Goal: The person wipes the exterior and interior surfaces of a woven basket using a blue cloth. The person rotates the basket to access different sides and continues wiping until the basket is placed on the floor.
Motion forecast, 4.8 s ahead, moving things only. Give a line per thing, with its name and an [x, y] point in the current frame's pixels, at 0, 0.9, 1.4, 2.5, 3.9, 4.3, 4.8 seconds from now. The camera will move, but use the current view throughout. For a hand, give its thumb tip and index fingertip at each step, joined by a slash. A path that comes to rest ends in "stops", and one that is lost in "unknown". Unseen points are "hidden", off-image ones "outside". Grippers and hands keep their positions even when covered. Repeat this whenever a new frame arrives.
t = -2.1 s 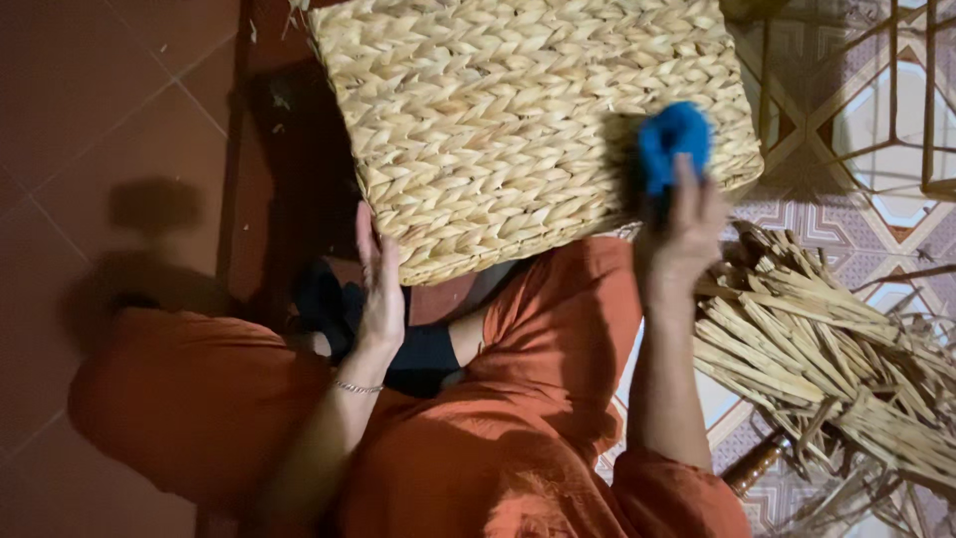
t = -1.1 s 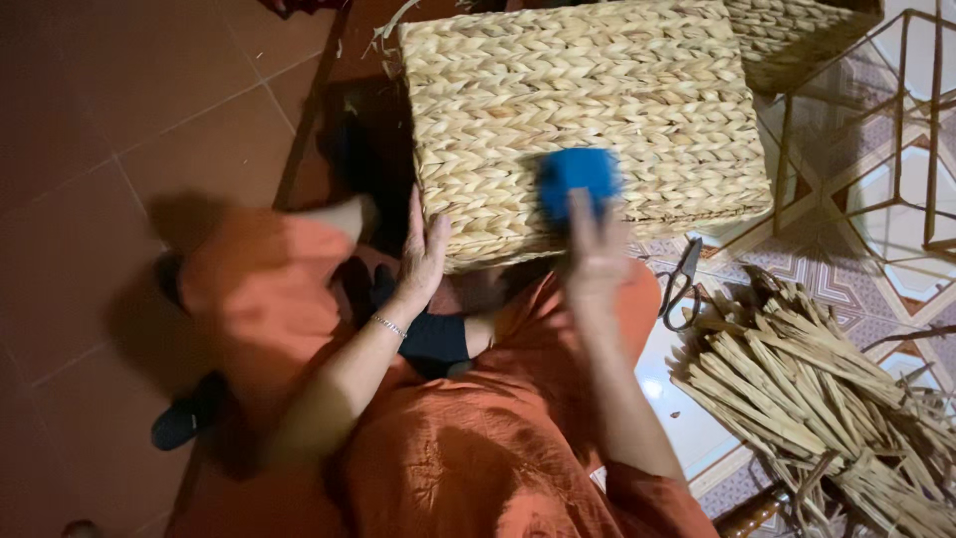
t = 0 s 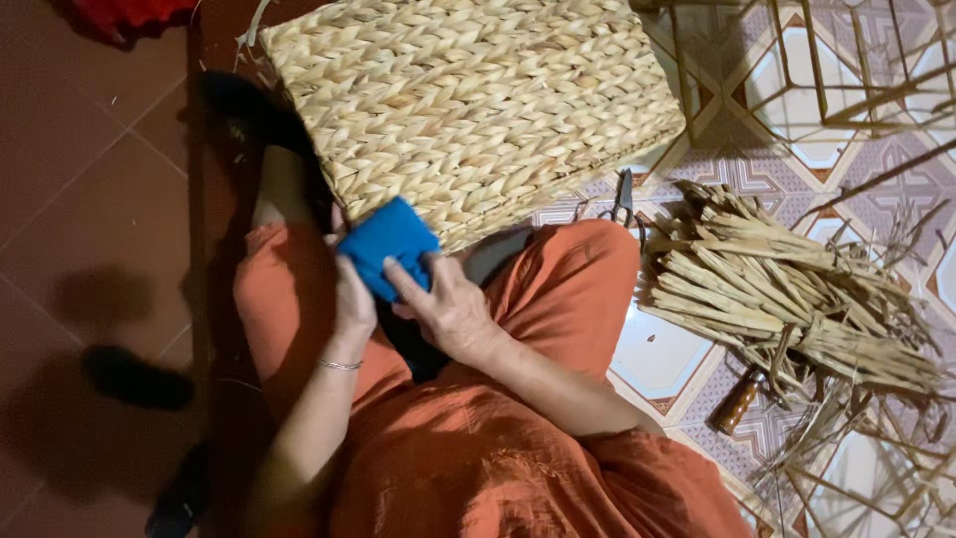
woven rectangular basket: [471, 108] [453, 109] [401, 97] [438, 113] [414, 123] [449, 122] [419, 122]
blue cloth: [388, 248] [658, 125] [573, 182] [331, 93] [590, 16] [239, 141] [603, 65]
left hand: [333, 236]/[338, 201] [368, 214]/[305, 181] [251, 162]/[210, 135] [306, 212]/[262, 183] [300, 221]/[261, 197] [289, 225]/[275, 199] [283, 219]/[253, 193]
right hand: [420, 293]/[397, 256] [662, 138]/[666, 125] [584, 223]/[598, 179] [385, 122]/[356, 91] [589, 47]/[596, 9] [282, 188]/[233, 141] [602, 96]/[615, 55]

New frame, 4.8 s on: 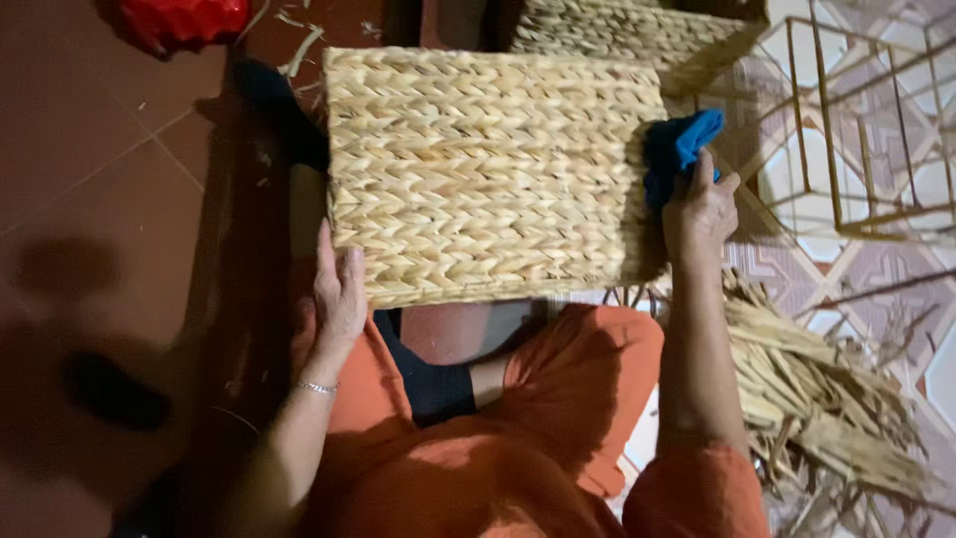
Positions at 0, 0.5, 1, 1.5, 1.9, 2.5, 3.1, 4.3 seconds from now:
woven rectangular basket: [497, 176] [505, 156] [491, 166] [505, 161] [495, 169] [508, 164] stops
blue cloth: [681, 151] [406, 259] [679, 213] [459, 251] [688, 230] [470, 261] [468, 267] [417, 250]
left hand: [352, 248]/[327, 217] [346, 235]/[324, 203] [355, 230]/[333, 197] [356, 227]/[339, 196] [357, 228]/[338, 196] [351, 226]/[329, 194] [353, 263]/[310, 230] [412, 276]/[438, 250]
right hand: [675, 179]/[695, 145] [445, 300]/[430, 255] [668, 255]/[692, 220] [500, 289]/[488, 250] [674, 268]/[705, 236] [506, 295]/[488, 261] [475, 315]/[481, 271] [609, 238]/[631, 214]

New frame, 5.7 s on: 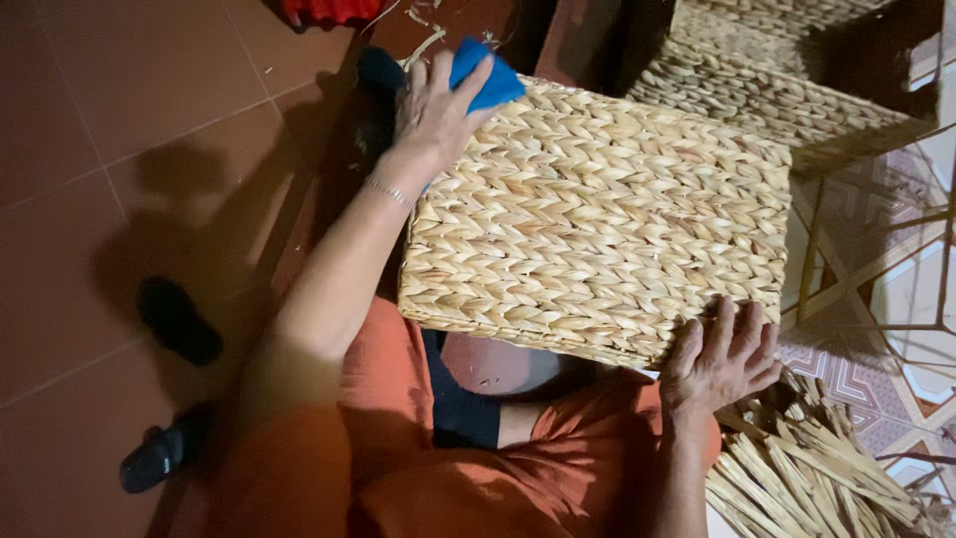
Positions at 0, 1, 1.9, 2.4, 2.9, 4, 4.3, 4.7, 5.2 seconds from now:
woven rectangular basket: [600, 224] [585, 217] [592, 255] [576, 244] [595, 250] [627, 242] [629, 238] [634, 237] [668, 319]
blue cloth: [484, 78] [394, 241] [425, 371] [350, 331] [403, 139] [415, 197] [426, 194] [394, 227] [597, 435]
left hand: [484, 120]/[487, 62] [397, 221]/[393, 203] [442, 380]/[427, 347] [360, 337]/[345, 312] [396, 137]/[393, 102] [418, 214]/[401, 171] [431, 201]/[416, 156] [400, 241]/[374, 187] outside/[575, 416]
right hand: [696, 318]/[727, 296] [754, 340]/[784, 331] [807, 289]/[798, 281] [742, 322]/[750, 311] [607, 371]/[591, 345] [785, 316]/[736, 280] [779, 318]/[738, 287] [807, 353]/[790, 350] [560, 503]/[638, 403]

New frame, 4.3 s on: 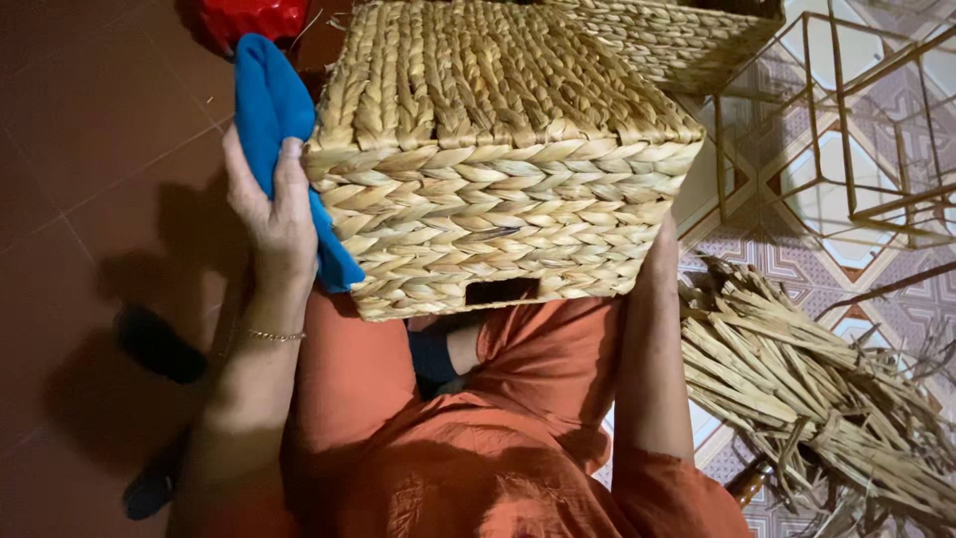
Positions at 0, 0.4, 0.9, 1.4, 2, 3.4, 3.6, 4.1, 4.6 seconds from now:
woven rectangular basket: [496, 154] [510, 158] [474, 170] [518, 163] [520, 136] [525, 140] [518, 147] [520, 160] [523, 145]
blue cloth: [281, 142] [255, 174] [472, 304] [656, 217] [435, 207] [380, 216] [468, 241] [504, 226] [636, 228]
left hand: [286, 147]/[261, 110] [260, 183]/[227, 143] [442, 416]/[444, 289] [380, 151]/[348, 86] [368, 64]/[375, 52] [326, 108]/[364, 90] [325, 131]/[357, 98] [398, 144]/[389, 118] [383, 114]/[375, 97]
right hand: [663, 200]/[629, 187] [679, 214]/[668, 218] [466, 380]/[516, 278] [617, 256]/[664, 234] [485, 248]/[465, 222] [411, 266]/[376, 229] [492, 285]/[470, 260] [500, 282]/[497, 250] [624, 254]/[637, 237]

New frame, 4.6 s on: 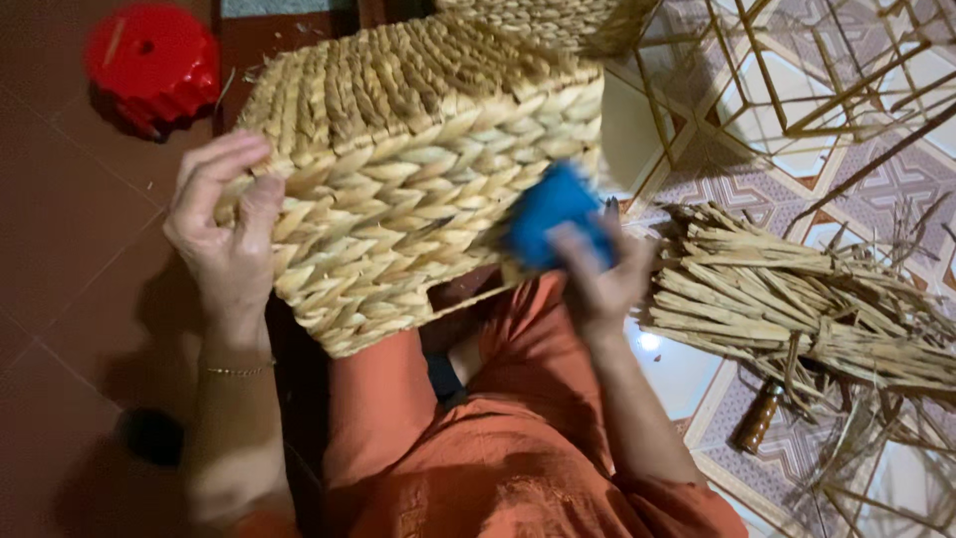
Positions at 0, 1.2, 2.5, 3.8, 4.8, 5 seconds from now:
woven rectangular basket: [426, 167] [427, 168] [410, 176] [368, 196] [358, 190] [360, 188]
blue cloth: [559, 220] [528, 280] [557, 201] [508, 259] [427, 310] [429, 310]
left hand: [278, 171]/[268, 157] [286, 145]/[279, 133] [234, 207]/[266, 171] [125, 253]/[217, 172] [258, 255]/[243, 245] [254, 250]/[238, 241]
right hand: [556, 246]/[559, 228] [528, 309]/[531, 288] [543, 231]/[549, 208] [495, 294]/[494, 266] [448, 346]/[414, 335] [456, 340]/[417, 333]

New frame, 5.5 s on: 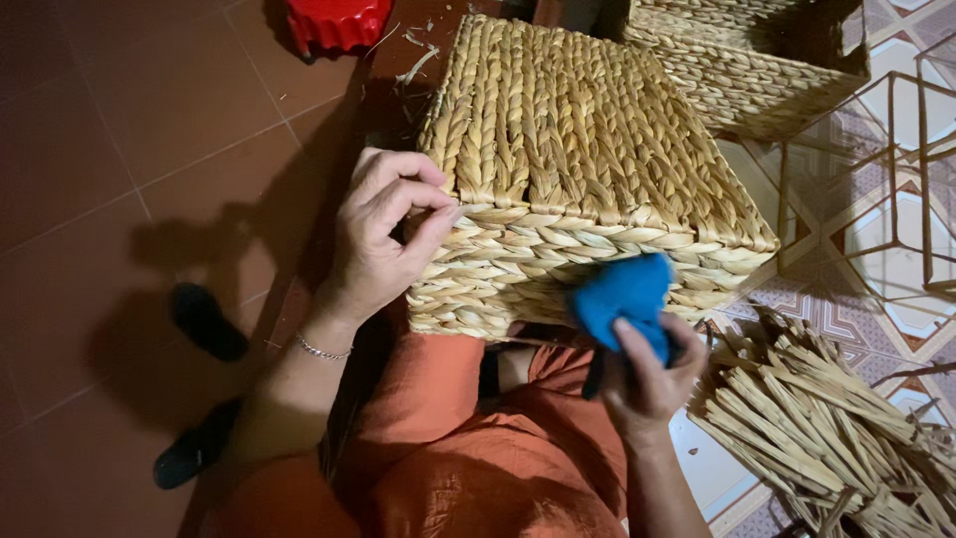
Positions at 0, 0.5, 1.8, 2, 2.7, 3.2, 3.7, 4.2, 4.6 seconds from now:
woven rectangular basket: [575, 187] [584, 193] [596, 192] [596, 193] [620, 193] [583, 179] [504, 176] [493, 166] [498, 173]
blue cloth: [621, 303] [686, 294] [636, 310] [665, 321] [657, 319] [706, 292] [681, 320] [634, 260] [607, 308]
left hand: [454, 209]/[441, 201] [460, 233]/[481, 210] [570, 228]/[584, 214] [615, 244]/[634, 219] [530, 209]/[545, 194] [444, 199]/[399, 140] [351, 208]/[339, 159] [293, 199]/[297, 165] [355, 173]/[327, 124]
right hand: [614, 338]/[624, 326] [661, 318]/[678, 309] [610, 354]/[623, 327] [644, 348]/[662, 338] [643, 349]/[655, 334] [695, 309]/[735, 285] [684, 320]/[706, 292] [625, 278]/[656, 252] [568, 340]/[595, 318]

